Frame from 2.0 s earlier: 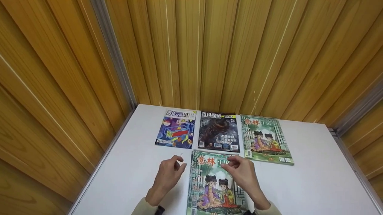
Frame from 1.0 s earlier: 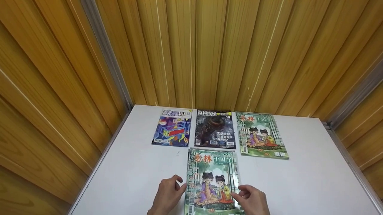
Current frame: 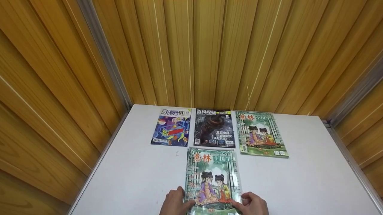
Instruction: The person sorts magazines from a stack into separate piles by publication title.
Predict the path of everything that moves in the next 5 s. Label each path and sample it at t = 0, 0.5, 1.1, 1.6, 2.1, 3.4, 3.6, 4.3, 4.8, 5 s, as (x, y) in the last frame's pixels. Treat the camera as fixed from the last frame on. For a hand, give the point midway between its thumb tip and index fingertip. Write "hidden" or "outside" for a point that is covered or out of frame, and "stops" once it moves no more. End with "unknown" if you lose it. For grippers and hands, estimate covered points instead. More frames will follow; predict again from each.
green illustrated magazine: (213, 182) (213, 182) (214, 181) (215, 182) (217, 181) (231, 170) (235, 167) (245, 159) (250, 154) (251, 151)
left hand: (194, 202) (196, 205) (198, 204) (200, 203) (201, 204) (214, 186) (217, 182) (225, 175) (230, 169) (232, 167)
right hand: (238, 203) (239, 206) (240, 207) (240, 206) (241, 205) (255, 191) (259, 188) (269, 181) (273, 175) (276, 172)

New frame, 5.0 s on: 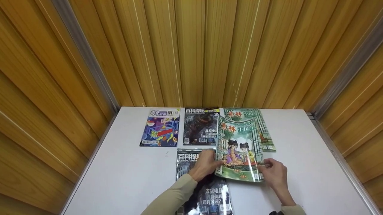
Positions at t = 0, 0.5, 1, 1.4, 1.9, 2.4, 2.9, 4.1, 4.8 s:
green illustrated magazine: (239, 148) (243, 142) (246, 137) (246, 133) (246, 130) stops
left hand: (221, 164) (226, 157) (229, 151) (232, 148) (234, 146) (236, 144) (237, 143) (232, 141) (225, 148)
right hand: (264, 166) (268, 158) (268, 150) (269, 146) (271, 142) (271, 140) (272, 139) (273, 142) (271, 149)

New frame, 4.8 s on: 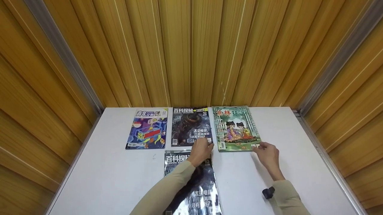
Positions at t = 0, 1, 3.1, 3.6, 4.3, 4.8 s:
dark science magazine: (191, 184) (191, 184) (192, 182) (194, 180) (197, 177) (197, 167)
left hand: (213, 148) (188, 171) outside unknown
right hand: (259, 147) (230, 178) unknown

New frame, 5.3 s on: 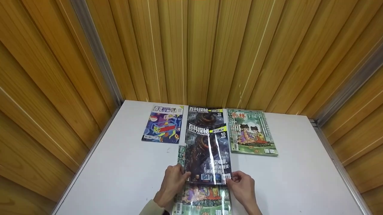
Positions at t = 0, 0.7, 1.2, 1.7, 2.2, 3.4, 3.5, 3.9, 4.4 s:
dark science magazine: (208, 153) (207, 140) (207, 132) (206, 125) stops
left hand: (191, 176) (191, 160) (192, 150) (192, 140) (192, 139) (192, 139) (192, 139) (192, 139) (187, 149)
right hand: (232, 180) (230, 164) (230, 153) (228, 145) (228, 144) (228, 144) (228, 144) (228, 147) (228, 155)

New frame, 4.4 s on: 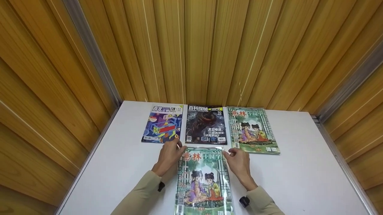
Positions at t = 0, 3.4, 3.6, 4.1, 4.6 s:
green illustrated magazine: (203, 181) (208, 181) (211, 179) (217, 171) (224, 162)
left hand: (187, 149) (190, 208) (191, 206) (199, 198) (206, 189)

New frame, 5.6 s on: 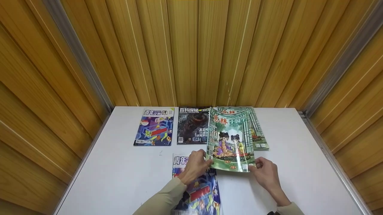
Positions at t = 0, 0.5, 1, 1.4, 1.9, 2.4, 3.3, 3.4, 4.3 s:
green illustrated magazine: (230, 141) (238, 134) (239, 128) stops
left hand: (213, 161) (220, 155) (224, 148) (226, 146) (229, 146) (228, 142) (224, 144) (221, 144) (180, 182)
right hand: (254, 167) (260, 157) (263, 148) (265, 145) (266, 145) (267, 146) (270, 152) (270, 155) (240, 191)

